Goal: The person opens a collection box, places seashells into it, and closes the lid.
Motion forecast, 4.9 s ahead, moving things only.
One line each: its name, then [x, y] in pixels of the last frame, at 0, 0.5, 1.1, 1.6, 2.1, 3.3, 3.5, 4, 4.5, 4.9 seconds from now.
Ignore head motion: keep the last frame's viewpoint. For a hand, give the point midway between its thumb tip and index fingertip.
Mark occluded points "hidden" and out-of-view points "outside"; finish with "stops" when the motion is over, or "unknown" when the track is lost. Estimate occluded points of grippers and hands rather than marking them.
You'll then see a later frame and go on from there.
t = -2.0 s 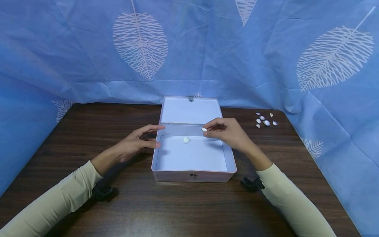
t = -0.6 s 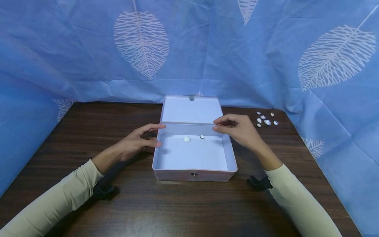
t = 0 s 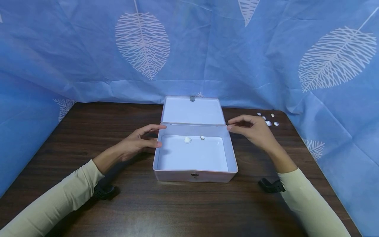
small white seashell: [259, 126] [259, 126] [259, 126] [259, 126] [259, 126] [258, 126] [258, 127] [257, 127] [253, 126] [245, 127]
right hand: [233, 125] [247, 121] [260, 123] [266, 127] [271, 126] [264, 128] [264, 128] [261, 127] [256, 126] [249, 128]

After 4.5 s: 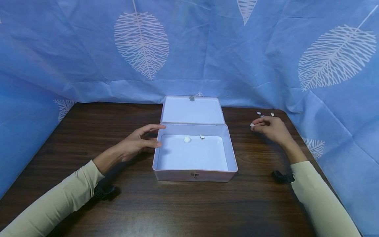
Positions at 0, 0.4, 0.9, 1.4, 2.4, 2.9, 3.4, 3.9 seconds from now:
small white seashell: [252, 125] [244, 127] [235, 125] [227, 127] [215, 129] [207, 129] [197, 143] [197, 143]
right hand: [256, 126] [248, 127] [239, 126] [230, 128] [218, 130] [210, 130] [208, 129] [216, 127]

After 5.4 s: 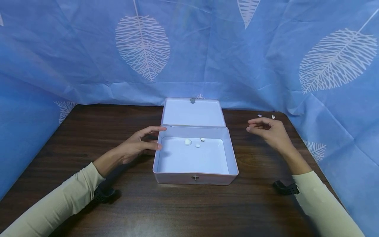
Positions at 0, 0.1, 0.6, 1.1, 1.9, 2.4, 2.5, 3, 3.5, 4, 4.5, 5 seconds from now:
large white seashell: [269, 124] [269, 124] [269, 124] [269, 124] [269, 124] [269, 124] [269, 124] [269, 124] [269, 124] [266, 124] [262, 124] [252, 123]
right hand: [253, 125] [255, 125] [264, 126] [273, 126] [275, 127] [275, 126] [275, 126] [275, 127] [274, 126] [271, 126] [266, 125] [256, 125]

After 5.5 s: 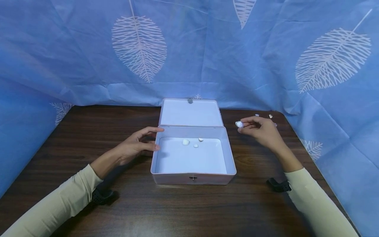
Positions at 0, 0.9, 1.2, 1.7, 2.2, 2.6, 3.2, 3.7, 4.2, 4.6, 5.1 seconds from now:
large white seashell: [239, 124] [224, 126] [220, 126] [211, 130] [200, 132] [196, 138] [194, 150] stops
right hand: [244, 126] [228, 128] [224, 128] [216, 132] [204, 135] [200, 134] [207, 133] [218, 131] [230, 127] [239, 127] [254, 128]

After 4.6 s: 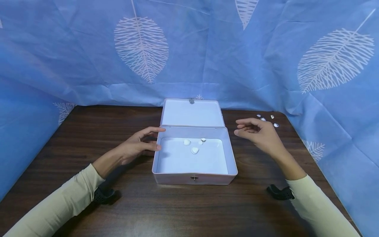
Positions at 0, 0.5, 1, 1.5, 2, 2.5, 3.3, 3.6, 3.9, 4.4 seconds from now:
right hand: [240, 127] [255, 129] [268, 128] [274, 125] [280, 123] [284, 123] [283, 125] [282, 126] stops

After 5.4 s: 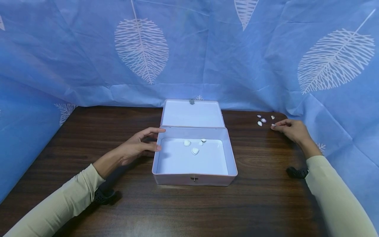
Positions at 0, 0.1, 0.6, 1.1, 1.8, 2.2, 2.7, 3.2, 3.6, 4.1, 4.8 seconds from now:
small lilac-white seashell: [273, 125] [272, 125] [268, 125] [258, 126] [241, 128] [235, 129] [228, 129] [221, 130] [214, 132] [206, 134] [209, 149]
right hand: [279, 126] [278, 126] [272, 127] [262, 127] [245, 129] [239, 130] [232, 131] [225, 132] [218, 133] [210, 135] [210, 134]

